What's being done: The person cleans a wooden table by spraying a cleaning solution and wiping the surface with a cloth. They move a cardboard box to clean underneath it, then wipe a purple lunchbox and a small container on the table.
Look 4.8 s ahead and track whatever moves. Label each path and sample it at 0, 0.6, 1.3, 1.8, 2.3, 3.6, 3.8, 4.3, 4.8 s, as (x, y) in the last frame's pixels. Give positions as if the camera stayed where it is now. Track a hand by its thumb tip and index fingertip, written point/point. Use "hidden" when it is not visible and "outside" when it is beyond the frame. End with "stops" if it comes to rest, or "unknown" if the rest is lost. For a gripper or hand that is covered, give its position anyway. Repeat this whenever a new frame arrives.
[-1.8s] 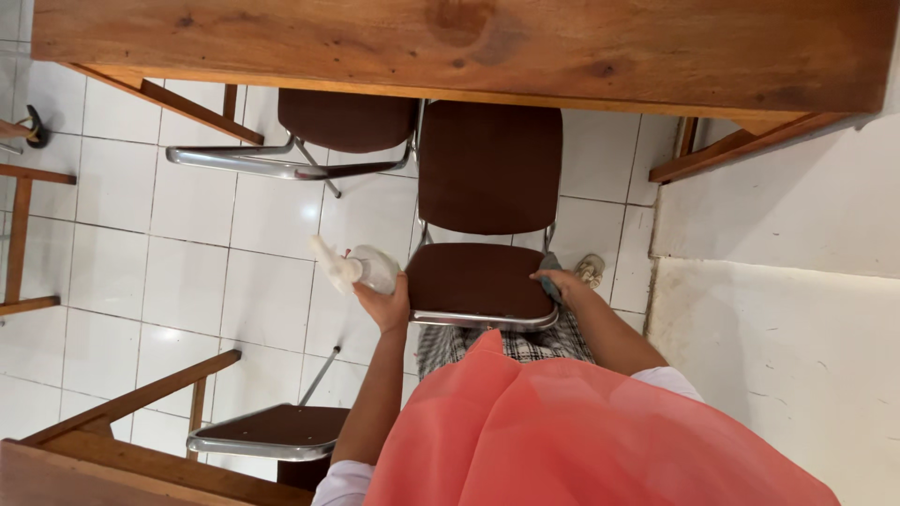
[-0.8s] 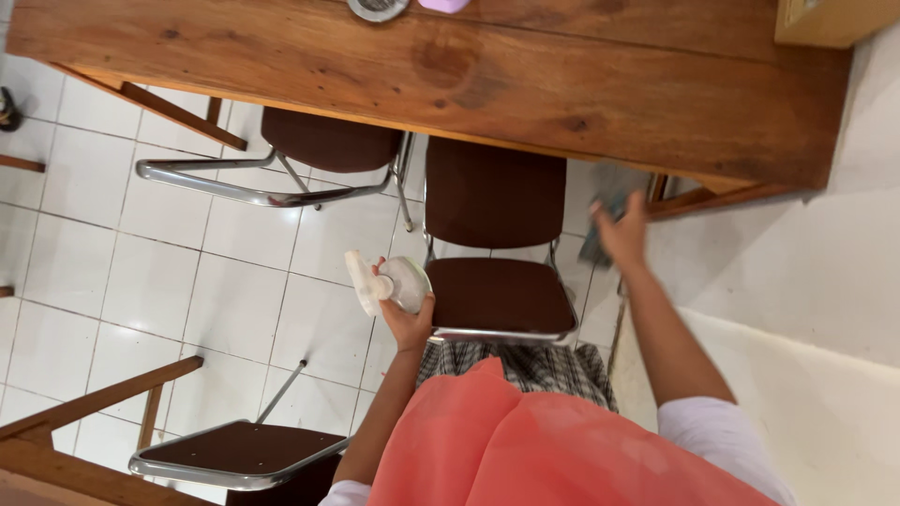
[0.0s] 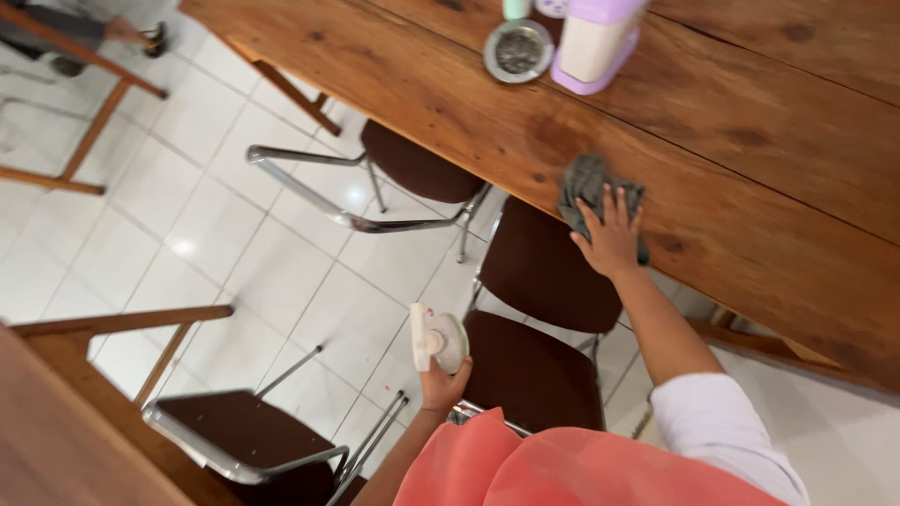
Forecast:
translucent spray bottle: (442, 342) (464, 359) (536, 355) (582, 306) (637, 272) (699, 113) (701, 114) (709, 121) (701, 126)
grey cleaning cloth: (596, 197) (603, 238) (790, 380) (745, 269) (855, 186) (827, 38) (821, 63) (809, 119) (778, 90)
left hand: (468, 357)/(447, 341) (480, 371)/(440, 331) (552, 381)/(526, 328) (597, 335)/(558, 291) (645, 302)/(602, 259) (702, 153)/(663, 110) (702, 153)/(664, 107) (707, 171)/(665, 117) (692, 180)/(656, 118)
right hand: (572, 233)/(579, 200) (614, 273)/(596, 249) (774, 384)/(785, 355) (741, 267)/(765, 233) (827, 186)/(853, 152) (801, 36)/(828, 5) (788, 71)/(813, 34) (776, 126)/(799, 94) (748, 98)/(769, 66)

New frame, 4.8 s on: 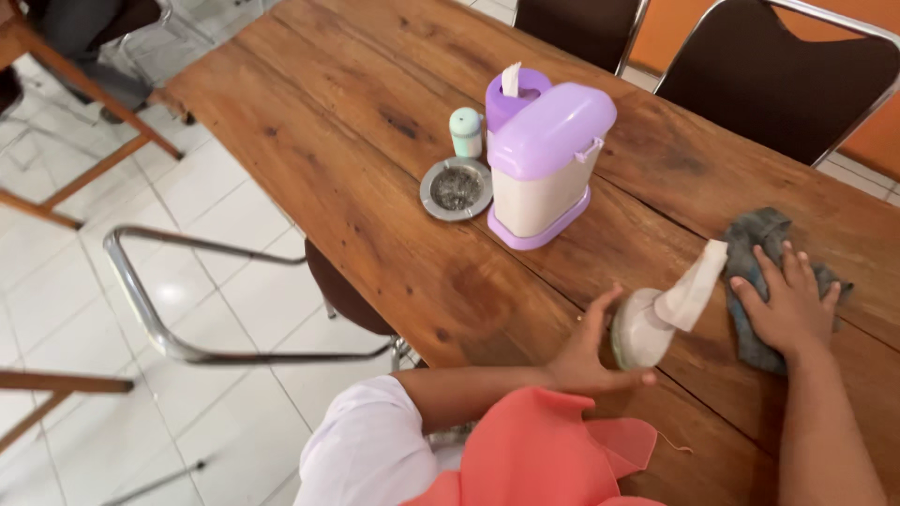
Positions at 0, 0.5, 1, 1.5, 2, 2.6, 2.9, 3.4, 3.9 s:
translucent spray bottle: (658, 315) (708, 340) (793, 309) (803, 296) (790, 279) (776, 286) stops
grey cleaning cloth: (773, 281) outside outside outside outside (653, 372) (479, 304) (395, 264) (522, 326)
left hand: (648, 382)/(612, 287) (671, 386)/(693, 299) (745, 349)/(771, 279) (740, 349)/(773, 270) (731, 336)/(769, 252) (616, 344)/(631, 302) (500, 311)/(482, 257) (423, 240)/(391, 214) (551, 343)/(561, 292)
right hand: (736, 283)/(762, 250) outside/(812, 467) outside outside (856, 321)/outside (651, 386)/(662, 351) (528, 323)/(518, 280) (560, 340)/(564, 316) (628, 320)/(628, 312)

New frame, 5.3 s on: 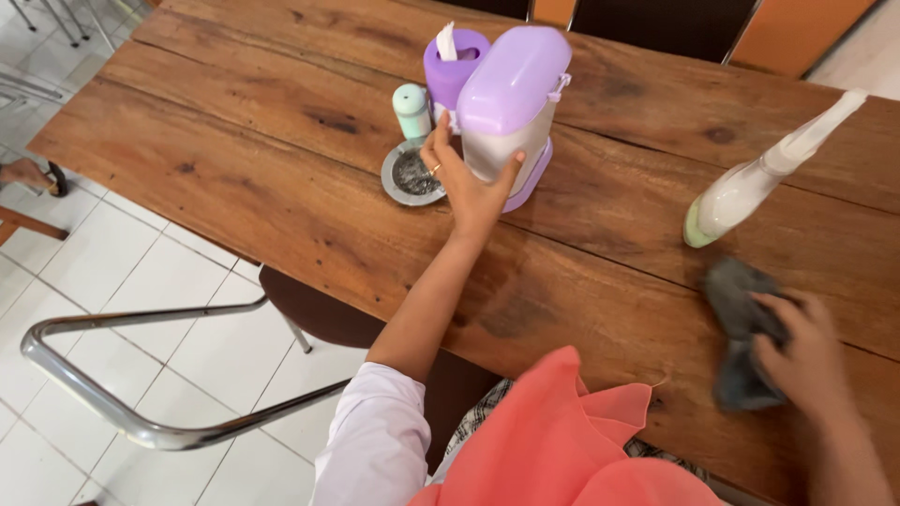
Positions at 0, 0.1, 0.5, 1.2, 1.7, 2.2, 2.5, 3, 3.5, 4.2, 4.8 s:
grey cleaning cloth: (748, 335) (797, 342) (849, 364) stops
white box container with lilac lid: (510, 117) (509, 117) (534, 131) (578, 157) (623, 197) (626, 190) (628, 193) (656, 199) (666, 191) stops
round purple tissue holder: (453, 73) (453, 73) (453, 73) (453, 73) (453, 73) (471, 85) (505, 104) (525, 184) (525, 192) (524, 233) (523, 229)
piece of white tissue: (446, 42) (446, 42) (446, 42) (446, 42) (446, 42) (459, 37) (496, 55) (513, 152) (508, 149) (621, 228) (624, 243)
left hand: (521, 154)/(441, 113) (522, 151)/(439, 107) (548, 193)/(487, 138) (511, 139)/(522, 118) (527, 170)/(531, 162) (507, 93)/(472, 26) (525, 127)/(510, 53) (542, 189)/(521, 132) (486, 128)/(507, 106) (548, 232)/(543, 173) (533, 230)/(541, 212)
right hand: (765, 338)/(763, 298) (816, 347)/(819, 312) (717, 297)/(729, 267) (564, 223)/(634, 165) (631, 254)/(674, 204) (604, 257)/(661, 210) (604, 257)/(665, 218) (622, 258)/(687, 222) (679, 288)/(723, 256) (595, 221)/(595, 199) (639, 221)/(608, 201)

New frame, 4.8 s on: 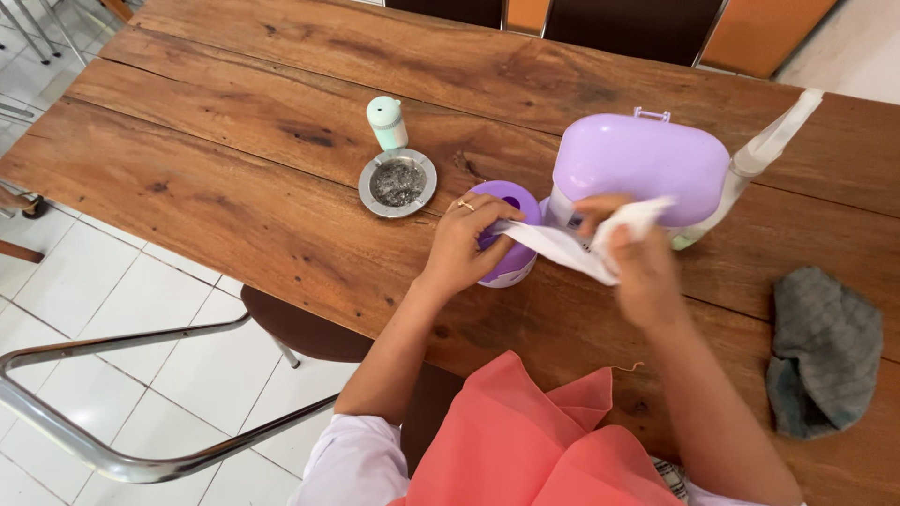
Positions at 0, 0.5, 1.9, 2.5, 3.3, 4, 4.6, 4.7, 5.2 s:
translucent spray bottle: (737, 176) (737, 176) (737, 176) (737, 176) (737, 176) (737, 176) (737, 176) (748, 179) (842, 302)
white box container with lilac lid: (637, 183) (637, 183) (637, 183) (637, 183) (637, 183) (644, 206) (637, 244) (636, 247) (661, 247)
round purple tissue holder: (502, 235) (504, 233) (504, 233) (485, 213) (461, 185) stops
piece of white tissue: (598, 246) (525, 235) (587, 228) (542, 266) (772, 308) (830, 299) (847, 318) stops
left hand: (511, 236)/(518, 218) (509, 240)/(518, 218) (506, 230)/(519, 213) (490, 210)/(501, 194) (463, 174)/(477, 143) (619, 226)/(617, 106) (625, 294)/(564, 182) (626, 291)/(565, 186) (633, 306)/(610, 211)
right hand: (612, 223)/(581, 204) (537, 239)/(534, 221) (601, 209)/(597, 209) (548, 259)/(539, 250) (755, 302)/(767, 304) (794, 298)/(837, 292) (726, 226)/(823, 181) (699, 188)/(812, 128) (878, 235)/(845, 222)

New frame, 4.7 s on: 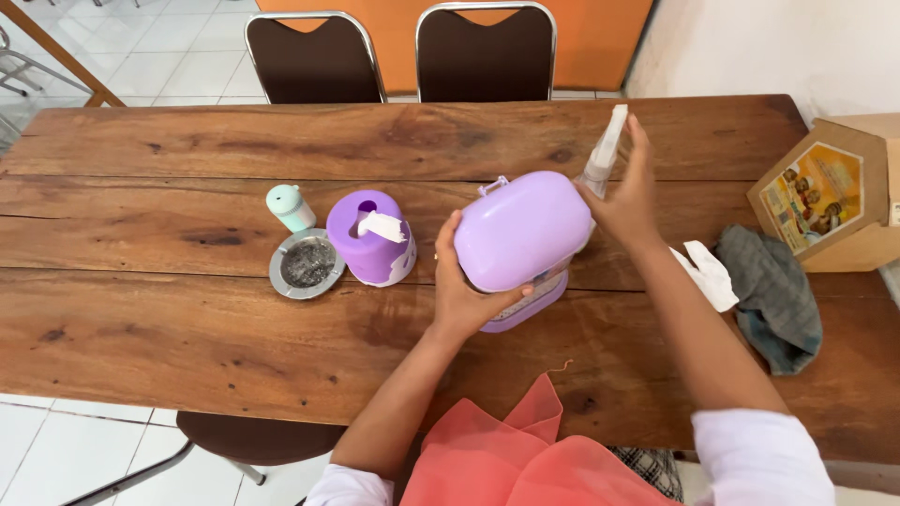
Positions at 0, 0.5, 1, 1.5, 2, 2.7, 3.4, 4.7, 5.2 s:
translucent spray bottle: (598, 171) (682, 250) (694, 332) (716, 323) (713, 202) (693, 169) stops
white box container with lilac lid: (522, 247) (539, 243) (566, 252) (567, 247) (536, 229) (522, 232) (533, 229) (515, 244) (531, 227)
piece of white tissue: (709, 277) (709, 277) (709, 277) (709, 277) (709, 277) (709, 277) (497, 215) (530, 163) (488, 242)
left hand: (532, 288)/(455, 211) (542, 300)/(493, 223) (564, 311)/(540, 244) (564, 307)/(531, 239) (536, 287)/(475, 216) (524, 283)/(451, 210) (529, 289)/(461, 219) (531, 289)/(463, 216) (520, 288)/(465, 218)
right hand: (571, 187)/(633, 122) (693, 192)/(675, 188) (665, 310)/(661, 310) (685, 305)/(694, 311) (771, 127)/(743, 136) (724, 166)/(778, 126) (510, 272)/(503, 219) (537, 184)/(533, 156) (500, 277)/(466, 258)

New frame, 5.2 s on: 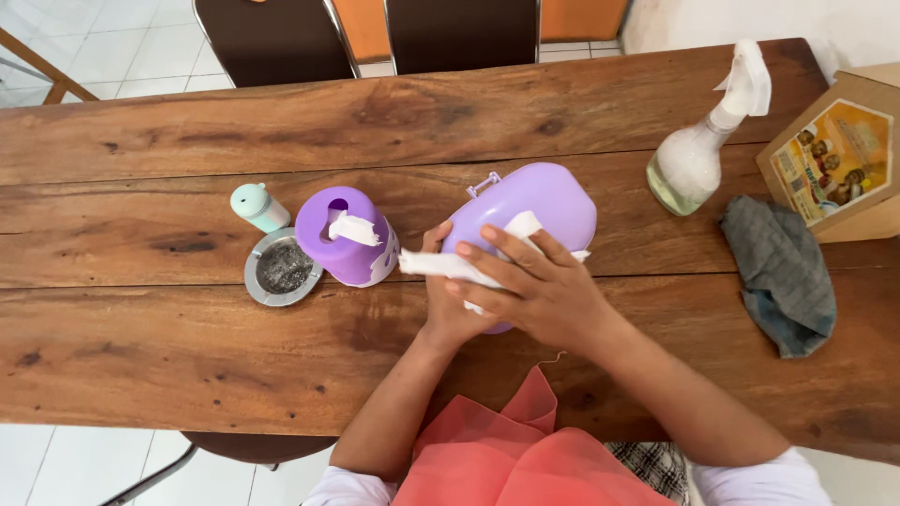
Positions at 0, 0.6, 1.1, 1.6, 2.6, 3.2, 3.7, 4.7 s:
white box container with lilac lid: (525, 236) (512, 248) (525, 246) (525, 246) (525, 246) (500, 252) (537, 237) (530, 238)
piece of white tissue: (475, 261) (522, 217) (696, 223) (628, 284) (619, 337) (508, 197) (444, 267) (463, 233)
left hand: (516, 300)/(452, 227) (529, 300)/(452, 222) (522, 304)/(415, 233) (636, 340)/(639, 313) (569, 295)/(568, 282) (524, 311)/(444, 202) (522, 285)/(490, 228) (531, 299)/(458, 222)
right hand: (493, 293)/(453, 278) (540, 268)/(526, 227) (771, 238)/(706, 200) (693, 282)/(647, 257) (626, 354)/(615, 313) (505, 240)/(515, 162) (466, 283)/(441, 252) (487, 264)/(476, 229)

